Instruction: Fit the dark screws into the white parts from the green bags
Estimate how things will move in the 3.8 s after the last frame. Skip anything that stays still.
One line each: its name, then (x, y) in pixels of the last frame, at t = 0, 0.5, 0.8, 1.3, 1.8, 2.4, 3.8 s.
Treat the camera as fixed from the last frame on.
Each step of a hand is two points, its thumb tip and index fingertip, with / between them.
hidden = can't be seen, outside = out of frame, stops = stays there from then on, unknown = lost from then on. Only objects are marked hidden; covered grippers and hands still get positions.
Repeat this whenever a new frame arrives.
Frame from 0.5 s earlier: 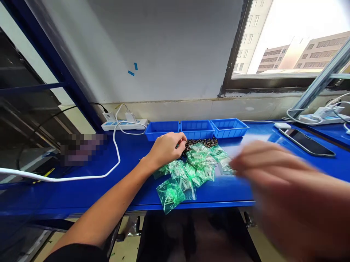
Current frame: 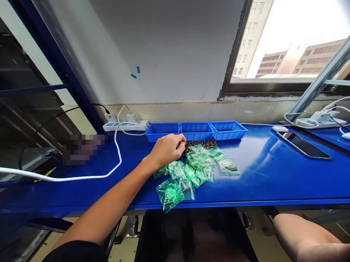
small dark screw: (178, 146) (179, 146) (180, 148) (188, 144) stops

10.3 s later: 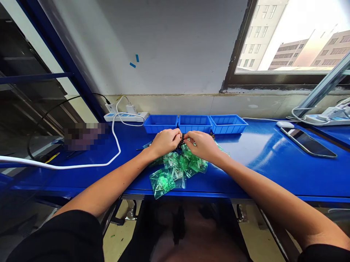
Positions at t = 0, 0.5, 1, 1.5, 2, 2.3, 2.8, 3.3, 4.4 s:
left hand: (179, 136)/(180, 140) (180, 135)/(181, 140) (180, 135)/(180, 143) (181, 136)/(179, 143) (180, 135)/(179, 142) (179, 134)/(180, 138) (183, 141)/(183, 142) (182, 139)/(183, 142) (182, 139)/(180, 144)

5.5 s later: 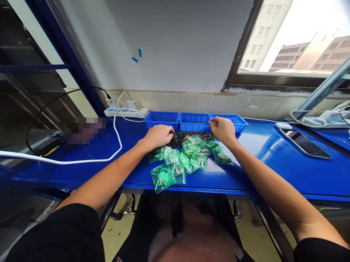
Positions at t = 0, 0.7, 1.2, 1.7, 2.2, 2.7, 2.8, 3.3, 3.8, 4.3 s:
left hand: (170, 134)/(173, 134) (172, 132)/(174, 133) (183, 133)/(183, 133) (183, 134)/(183, 134) (183, 134)/(184, 133) (181, 137)/(180, 142) (182, 136)/(180, 142) (183, 135)/(178, 142) (183, 136)/(182, 140) (183, 137)/(183, 138)
right hand: (210, 122)/(208, 124) (197, 129)/(195, 129) (185, 139)/(183, 136) (185, 138)/(183, 138) (186, 137)/(185, 142) (185, 138)/(189, 146) (186, 137)/(188, 143) (187, 137)/(182, 132) (187, 138)/(186, 143) (188, 136)/(189, 142)

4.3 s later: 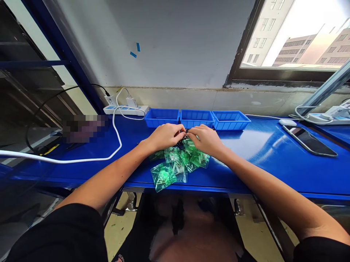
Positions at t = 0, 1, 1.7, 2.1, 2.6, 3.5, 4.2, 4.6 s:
small dark screw: (186, 132) (186, 132) (187, 132) (186, 133) (186, 133) (190, 129) stops
left hand: (184, 135)/(184, 136) (183, 134)/(184, 135) (181, 136)/(185, 137) (181, 136)/(185, 138) (181, 137)/(183, 138) (186, 132)/(189, 129) (184, 127)/(190, 128) (190, 130)/(190, 133)
right hand: (189, 134)/(189, 140) (187, 135)/(186, 133) (191, 134)/(188, 135) (190, 135)/(188, 136) (190, 135)/(186, 136) (192, 128)/(190, 131) (195, 126)/(192, 129) (194, 128)/(192, 130)

